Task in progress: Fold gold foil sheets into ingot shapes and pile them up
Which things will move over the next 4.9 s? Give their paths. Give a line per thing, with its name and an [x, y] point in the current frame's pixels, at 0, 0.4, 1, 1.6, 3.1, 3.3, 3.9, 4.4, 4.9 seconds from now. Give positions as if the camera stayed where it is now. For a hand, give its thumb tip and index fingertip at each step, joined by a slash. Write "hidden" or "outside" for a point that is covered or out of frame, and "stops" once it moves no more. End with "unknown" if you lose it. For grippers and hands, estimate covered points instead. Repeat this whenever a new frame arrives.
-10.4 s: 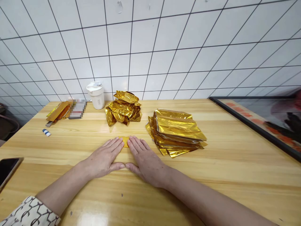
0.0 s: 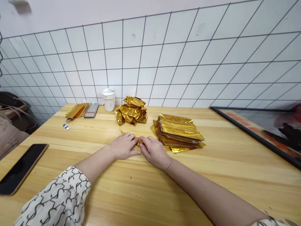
folded gold foil ingot: [136, 142] [136, 139] [135, 139] [132, 140] hidden hidden [138, 138] [134, 137] [131, 136]
left hand: [141, 152]/[138, 141] [143, 152]/[138, 142] [136, 142]/[132, 142] [129, 143]/[128, 140] [128, 141]/[132, 140] [129, 142]/[133, 140] [138, 146]/[138, 137] [130, 145]/[130, 142] [127, 144]/[129, 142]
right hand: [140, 142]/[137, 141] [139, 138]/[136, 136] [138, 137]/[135, 133] [137, 138]/[134, 135] [130, 142]/[127, 134] [128, 144]/[127, 135] [137, 140]/[139, 136] [137, 141]/[139, 135] [126, 146]/[126, 136]

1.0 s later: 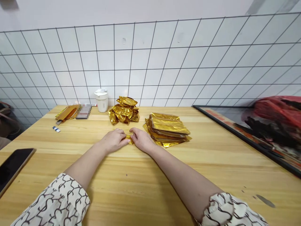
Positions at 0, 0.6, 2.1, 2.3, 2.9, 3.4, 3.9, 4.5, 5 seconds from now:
left hand: [130, 140]/[126, 141] [124, 142]/[122, 139] [122, 140]/[126, 138] [123, 141]/[127, 138] [132, 144]/[132, 136] [124, 144]/[124, 141] [121, 143]/[123, 140] [129, 143]/[128, 138] [123, 142]/[125, 140]
right hand: [132, 135]/[128, 131] [131, 136]/[128, 133] [124, 140]/[121, 133] [122, 142]/[121, 134] [131, 138]/[132, 134] [131, 139]/[132, 134] [120, 145]/[120, 135] [130, 142]/[132, 136] [129, 142]/[132, 136]

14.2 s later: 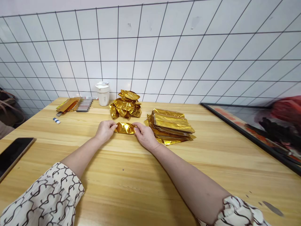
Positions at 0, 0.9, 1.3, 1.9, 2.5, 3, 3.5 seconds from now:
folded gold foil ingot: [125, 128] [126, 125] [127, 122] [146, 100] [145, 108] stops
flat gold foil sheet: [173, 121] [173, 121] [173, 121] [173, 121] [173, 121] [172, 119] [167, 116]
left hand: [117, 125]/[117, 128] [117, 122]/[116, 125] [117, 116]/[115, 121] [116, 116]/[115, 123] [115, 118]/[115, 125] [115, 118]/[116, 124] [123, 118]/[123, 126]
right hand: [134, 127]/[129, 124] [135, 126]/[130, 121] [137, 125]/[134, 122] [139, 109]/[139, 104] [157, 128]/[156, 125] [161, 128]/[158, 129] [160, 124]/[156, 122]

